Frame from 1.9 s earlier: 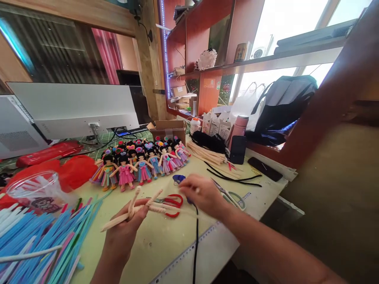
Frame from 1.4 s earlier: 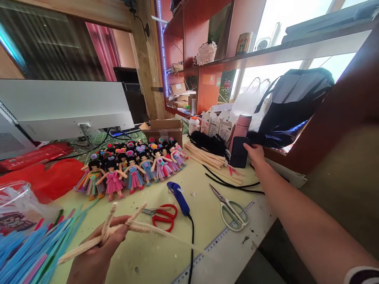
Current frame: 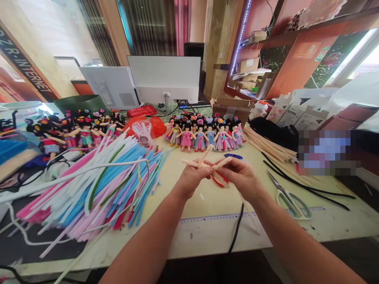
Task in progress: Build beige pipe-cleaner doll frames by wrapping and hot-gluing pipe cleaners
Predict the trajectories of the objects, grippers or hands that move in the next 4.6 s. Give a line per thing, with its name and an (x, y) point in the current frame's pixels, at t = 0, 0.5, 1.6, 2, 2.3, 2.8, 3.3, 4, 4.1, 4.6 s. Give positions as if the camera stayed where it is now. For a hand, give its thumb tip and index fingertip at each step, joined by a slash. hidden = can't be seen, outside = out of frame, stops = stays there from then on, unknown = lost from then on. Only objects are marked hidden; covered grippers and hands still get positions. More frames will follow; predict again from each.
beige pipe-cleaner doll frame: (203, 166) (206, 168) (208, 170) (209, 167) (215, 168) (214, 168) (214, 174) (218, 170) (218, 170) (210, 166)
left hand: (215, 170)/(213, 169) (215, 170)/(213, 172) (218, 173)/(214, 174) (207, 161)/(201, 157) (218, 175)/(218, 164) (219, 171)/(215, 172) (220, 174)/(219, 174) (210, 180)/(226, 167) (212, 176)/(223, 165) (216, 169)/(216, 168)
right hand: (216, 169)/(216, 168) (217, 170)/(219, 174) (218, 173)/(216, 171) (221, 169)/(222, 171) (223, 166)/(224, 171) (219, 168)/(219, 170) (220, 170)/(218, 168) (223, 163)/(226, 167) (222, 164)/(225, 169) (220, 165)/(220, 168)

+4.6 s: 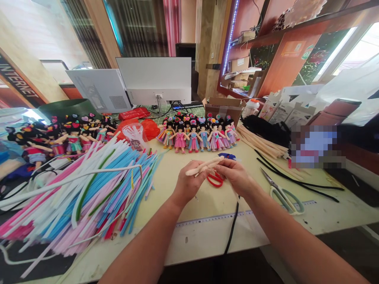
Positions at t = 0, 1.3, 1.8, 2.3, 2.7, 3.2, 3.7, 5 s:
beige pipe-cleaner doll frame: (203, 167) (207, 166) (209, 170) (205, 171) (206, 176) (206, 172) (202, 172) (210, 174)
left hand: (209, 170)/(209, 169) (199, 165)/(196, 153) (209, 172)/(206, 171) (213, 173)/(211, 172) (212, 174)/(211, 176) (209, 174)/(208, 168) (206, 172)/(206, 175) (214, 189)/(219, 170)
right hand: (212, 166)/(213, 169) (216, 162)/(221, 167) (210, 167)/(212, 171) (212, 168)/(212, 170) (213, 169)/(213, 172) (209, 167)/(214, 171) (206, 172)/(208, 173) (216, 167)/(221, 171)

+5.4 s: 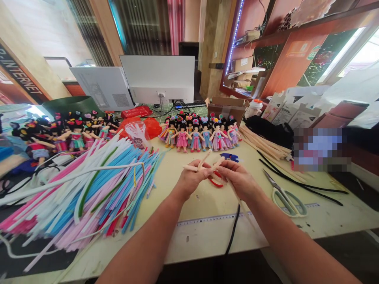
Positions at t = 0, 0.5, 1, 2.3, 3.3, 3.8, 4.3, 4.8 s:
beige pipe-cleaner doll frame: (203, 170) (205, 173) (207, 168) (207, 175) (203, 167) (198, 164) stops
left hand: (213, 171)/(209, 170) (212, 172)/(210, 175) (197, 162)/(193, 150) (216, 175)/(215, 179) (198, 165)/(210, 154) (202, 164)/(204, 160) (200, 158)/(203, 164) (193, 157)/(188, 155)
right hand: (216, 168)/(216, 169) (218, 171)/(215, 171) (222, 165)/(225, 169) (214, 170)/(213, 172) (209, 155)/(213, 160) (208, 156)/(211, 160) (208, 158)/(207, 162) (210, 156)/(212, 162)

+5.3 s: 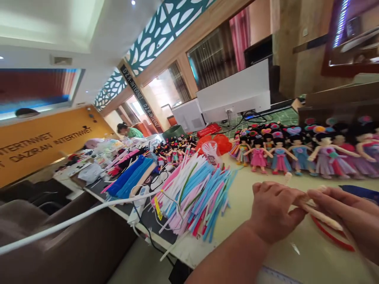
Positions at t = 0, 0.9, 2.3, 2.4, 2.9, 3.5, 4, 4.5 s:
beige pipe-cleaner doll frame: (303, 204) (293, 196) (287, 210) (285, 209) (289, 207) (288, 201) (285, 207) (296, 199)
left hand: (311, 209)/(305, 195) (303, 197)/(298, 197) (306, 200)/(293, 201) (308, 201)/(294, 202) (306, 197)/(296, 203) (303, 201)/(301, 197) (291, 198)/(294, 202) (302, 202)/(290, 186)

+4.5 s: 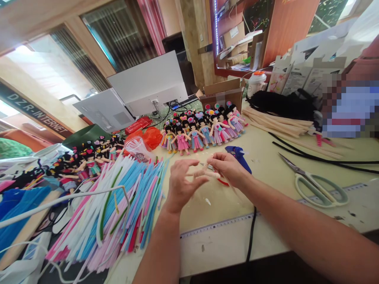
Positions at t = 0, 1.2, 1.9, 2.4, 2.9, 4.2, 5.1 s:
beige pipe-cleaner doll frame: (201, 173) (199, 178) (208, 174) (196, 174) (192, 180) (198, 168) (198, 177)
left hand: (204, 174)/(197, 164) (202, 170)/(203, 173) (205, 175)/(205, 159) (203, 174)/(204, 167) (196, 170)/(203, 169) (204, 170)/(202, 169) (208, 167)/(203, 173)

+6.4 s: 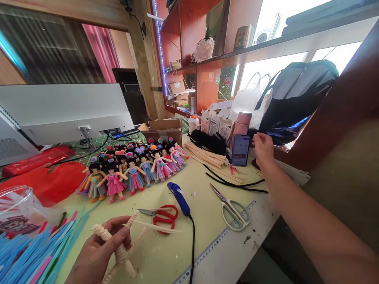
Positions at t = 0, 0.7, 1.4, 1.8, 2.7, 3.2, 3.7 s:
beige pipe-cleaner doll frame: (118, 245) (109, 246) (114, 259) (123, 250) (99, 276) (113, 248) (125, 240)
left hand: (128, 225)/(130, 221) (124, 236)/(129, 227) (120, 232)/(124, 230) (133, 232)/(128, 234) (125, 247)/(129, 253) (98, 232)/(106, 230) (130, 231)/(129, 234)
right hand: (253, 136)/(254, 136) (122, 234)/(130, 238) (121, 231)/(131, 227) (126, 226)/(134, 230) (119, 240)/(125, 236) (130, 220)/(141, 221) (125, 227)/(135, 227)

